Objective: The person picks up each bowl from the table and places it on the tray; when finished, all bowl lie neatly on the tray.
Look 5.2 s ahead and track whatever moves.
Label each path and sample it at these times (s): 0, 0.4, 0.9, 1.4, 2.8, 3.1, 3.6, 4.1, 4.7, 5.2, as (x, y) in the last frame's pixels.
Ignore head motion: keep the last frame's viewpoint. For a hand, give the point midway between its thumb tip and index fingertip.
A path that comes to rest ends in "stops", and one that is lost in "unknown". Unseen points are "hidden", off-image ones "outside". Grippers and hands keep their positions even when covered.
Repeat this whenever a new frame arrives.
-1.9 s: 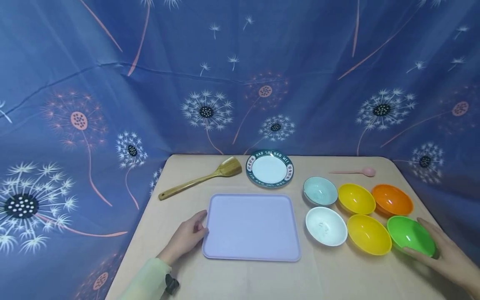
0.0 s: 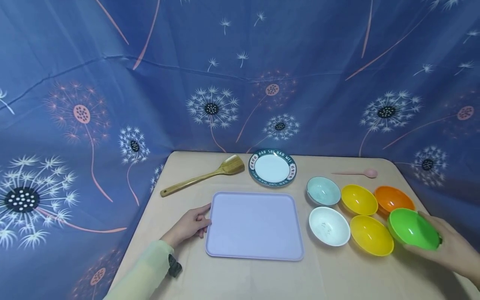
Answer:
green bowl: (414, 230) (397, 216) (350, 198) (307, 190) (235, 195) (227, 196) (222, 197) stops
right hand: (424, 228) (404, 215) (357, 199) (312, 190) (240, 196) (232, 197) (227, 197) (225, 197) (266, 183) (340, 176)

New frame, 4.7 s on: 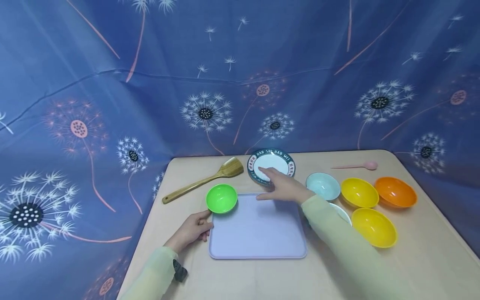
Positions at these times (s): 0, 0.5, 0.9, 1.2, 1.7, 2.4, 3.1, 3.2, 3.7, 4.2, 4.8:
orange bowl: (395, 193) (395, 193) (395, 193) (395, 193) (392, 191) (392, 191) (393, 182) (386, 178) (344, 176) (296, 188) (254, 218)
right hand: (263, 183) (337, 171) (379, 178) (404, 185) (404, 191) (404, 191) (398, 182) (391, 178) (354, 176) (303, 188) (258, 219)

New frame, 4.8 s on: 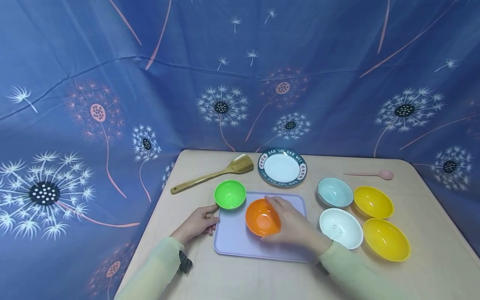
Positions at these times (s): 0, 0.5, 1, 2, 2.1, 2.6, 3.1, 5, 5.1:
orange bowl: (263, 218) (243, 232) (231, 236) (224, 238) stops
yellow bowl: (386, 240) (386, 240) (386, 240) (386, 240) (386, 240) (386, 240) (386, 240) (395, 237) (394, 232)
right hand: (268, 219) (245, 234) (234, 239) (232, 238) (239, 235) (291, 221) (368, 215) (403, 234) (402, 228)

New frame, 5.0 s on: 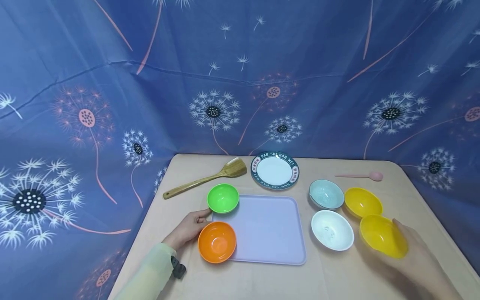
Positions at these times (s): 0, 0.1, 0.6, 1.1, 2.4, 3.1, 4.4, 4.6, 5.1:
yellow bowl: (383, 237) (382, 232) (341, 202) (289, 192) (254, 199) stops
right hand: (392, 233) (390, 228) (347, 200) (294, 190) (260, 200) (300, 186) (370, 203) (370, 202) (375, 199)

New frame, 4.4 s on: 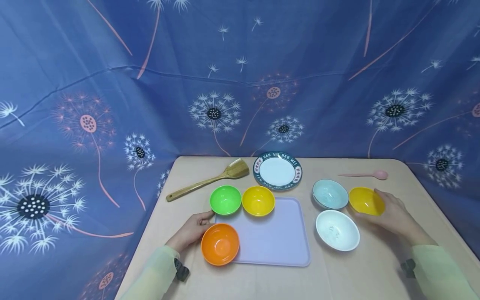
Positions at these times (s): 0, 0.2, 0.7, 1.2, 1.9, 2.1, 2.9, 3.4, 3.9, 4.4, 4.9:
yellow bowl: (367, 202) (367, 201) (371, 200) (356, 194) (300, 211) (286, 219) (260, 243) stops
right hand: (375, 203) (375, 202) (380, 199) (358, 194) (304, 211) (290, 219) (262, 245) (260, 248) (268, 242) (328, 226) (345, 233)

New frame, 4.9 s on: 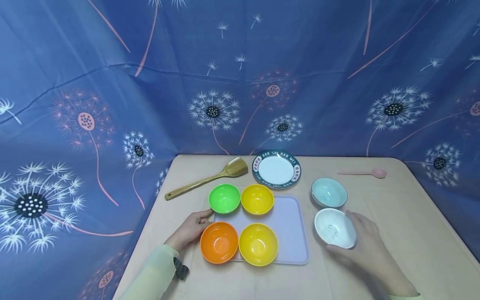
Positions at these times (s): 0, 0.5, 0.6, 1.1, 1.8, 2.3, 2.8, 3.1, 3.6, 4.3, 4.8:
white bowl: (335, 228) (334, 229) (334, 229) (332, 228) (302, 238) (298, 244) stops
right hand: (343, 231) (343, 231) (343, 231) (340, 231) (309, 240) (305, 245) (304, 249) (303, 249) (327, 213) (336, 194) (334, 193)

